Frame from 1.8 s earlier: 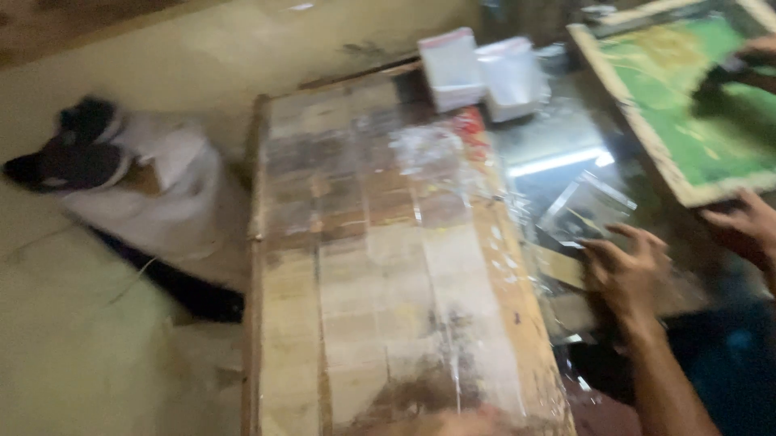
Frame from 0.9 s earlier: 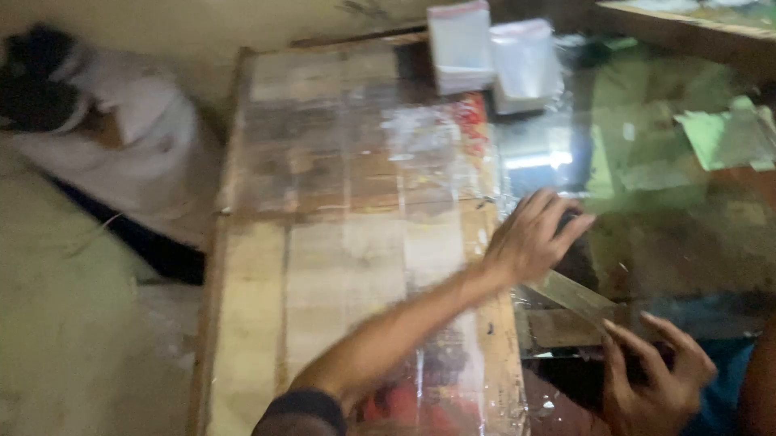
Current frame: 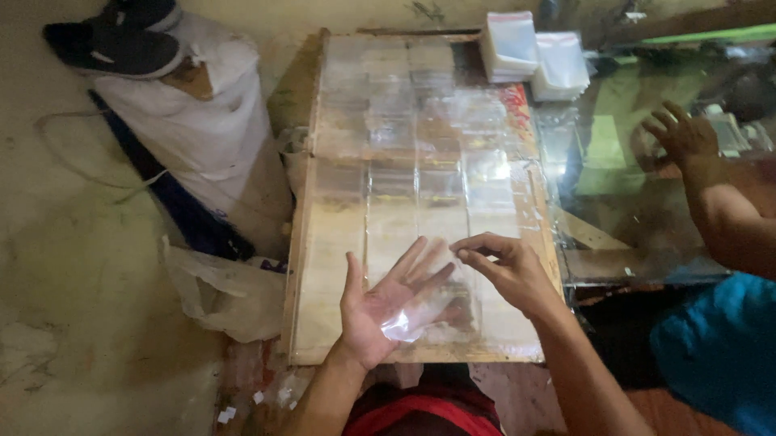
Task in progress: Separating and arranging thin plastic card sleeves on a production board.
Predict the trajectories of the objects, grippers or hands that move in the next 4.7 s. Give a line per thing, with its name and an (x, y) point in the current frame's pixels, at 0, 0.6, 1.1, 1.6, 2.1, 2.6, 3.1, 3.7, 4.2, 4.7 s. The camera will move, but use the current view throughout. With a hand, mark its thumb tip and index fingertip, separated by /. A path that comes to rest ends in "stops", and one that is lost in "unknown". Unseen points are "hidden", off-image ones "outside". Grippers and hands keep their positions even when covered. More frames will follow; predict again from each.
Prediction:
clear plastic sleeve with gold print: (424, 300) (411, 277) (415, 269) (439, 137) (430, 110) (434, 121) stops
clear plastic sleeve with gold print: hidden hidden hidden (616, 202) (616, 202) (616, 202) (615, 216) (494, 330) (462, 333) (468, 299)
left hand: (345, 254)/(425, 238) (382, 268)/(403, 251) (383, 253)/(385, 243) (432, 92)/(437, 89) (432, 69)/(433, 70) (443, 123)/(445, 107) (531, 325)/(541, 308) (442, 287)/(484, 274) (413, 274)/(477, 294) (449, 282)/(447, 269)
right hand: (459, 258)/(452, 250) (445, 258)/(446, 257) (450, 260)/(457, 248) (533, 297)/(542, 274) (555, 320)/(547, 321) (567, 302)/(571, 284) (607, 239)/(609, 226) (493, 338)/(492, 327) (492, 314)/(490, 313) (509, 275)/(515, 270)

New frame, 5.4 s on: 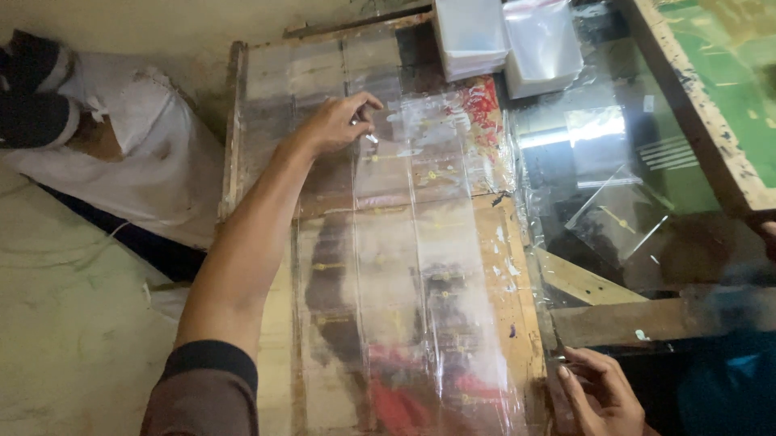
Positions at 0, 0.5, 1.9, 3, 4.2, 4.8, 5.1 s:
clear plastic sleeve with gold print: (386, 167) (380, 182) (380, 182) (380, 182) (380, 182) (380, 182) hidden
clear plastic sleeve with gold print: (620, 218) (620, 218) outside (385, 232) stops
left hand: (371, 129)/(379, 112) (380, 199)/(387, 180) outside (377, 197)/(386, 191) (369, 289)/(365, 259) outside outside
right hand: (559, 372)/(565, 352) (580, 369)/(581, 350) outside (513, 425)/(509, 417) outside (581, 329)/(585, 323) (616, 256)/(623, 242)

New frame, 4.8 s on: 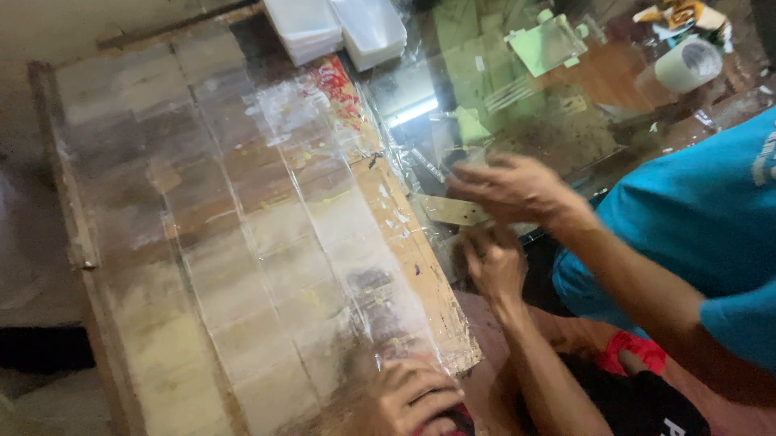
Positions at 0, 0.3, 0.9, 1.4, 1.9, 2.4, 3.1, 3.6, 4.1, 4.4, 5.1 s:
clear plastic sleeve with gold print: hidden (460, 156) (430, 329) (402, 337) (415, 313) (315, 263) stops
clear plastic sleeve with gold print: hidden hidden hidden hidden hidden hidden hidden hidden (461, 153) (437, 311) (397, 394)
left hand: (454, 421)/(460, 394) (453, 391)/(466, 378) (344, 313)/(413, 302) (311, 364)/(385, 324) (358, 363)/(353, 352) (335, 349)/(320, 320) (325, 315)/(302, 284) unknown
right hand: (464, 242)/(465, 236) (474, 178)/(475, 166) (443, 369)/(439, 363) (446, 385)/(442, 374) (417, 328)/(415, 314) (277, 235)/(266, 229) (371, 226)/(362, 214) (474, 230)/(473, 224) (493, 167)/(492, 164) (470, 297)/(467, 298) (433, 391)/(435, 377)

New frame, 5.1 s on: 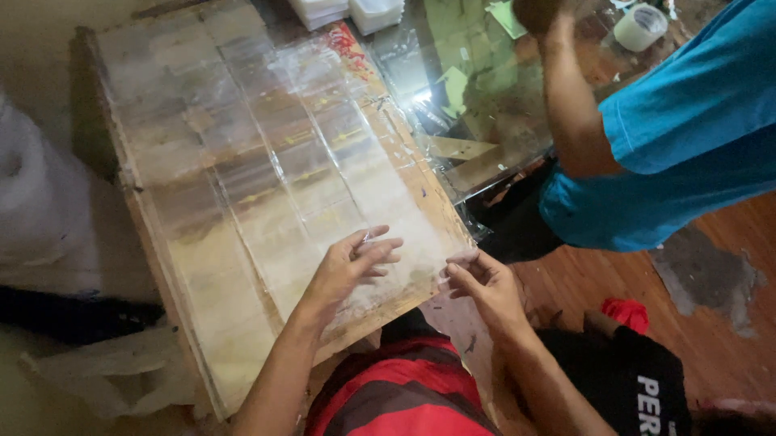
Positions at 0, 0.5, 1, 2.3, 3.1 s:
clear plastic sleeve with gold print: (418, 260) (398, 261) (330, 212) (344, 225) (344, 225)
clear plastic sleeve with gold print: hidden hidden hidden (450, 132) (449, 257)
left hand: (382, 246)/(390, 229) (384, 296)/(382, 288) (358, 274)/(345, 245) (445, 313)/(449, 300) (438, 244)/(429, 226)
right hand: (447, 269)/(447, 262) (399, 221)/(395, 209) (318, 180)/(306, 175) (448, 124)/(450, 124) (480, 204)/(466, 165)

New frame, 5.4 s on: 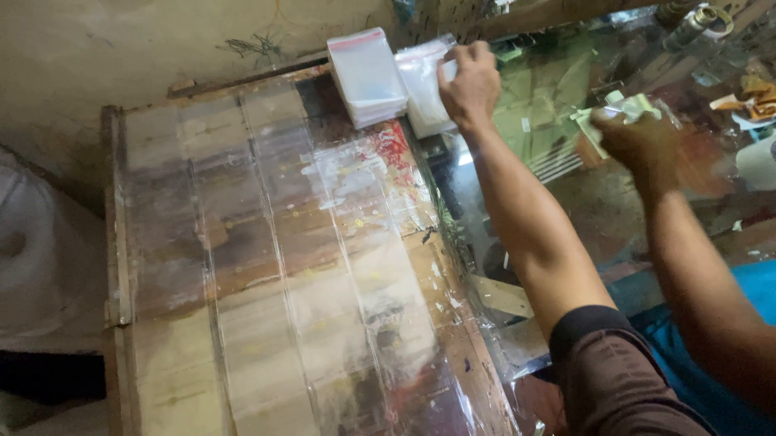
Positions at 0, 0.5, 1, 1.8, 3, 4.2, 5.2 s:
clear plastic sleeve with gold print: hidden hidden (526, 248) outside outside outside outside
clear plastic sleeve with gold print: hidden hidden hidden hidden (500, 308) outside outside
right hand: (437, 61)/(448, 59) (455, 88)/(479, 57) (528, 288)/(534, 281) outside outside outside outside

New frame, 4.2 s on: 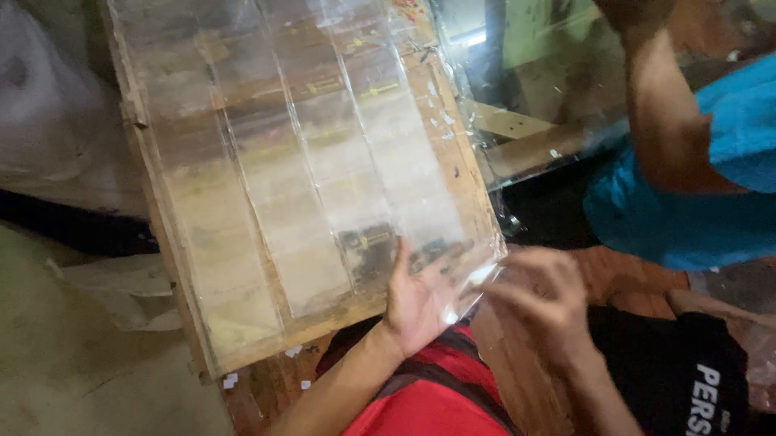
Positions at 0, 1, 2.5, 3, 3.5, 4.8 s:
clear plastic sleeve with gold print: (467, 279) (501, 268) outside outside stops
left hand: (402, 238)/(469, 245) (492, 256)/(475, 228) unknown
right hand: (492, 295)/(482, 286) (529, 306)/(533, 288) outside outside (401, 25)/(394, 1) (525, 139)/(526, 124)

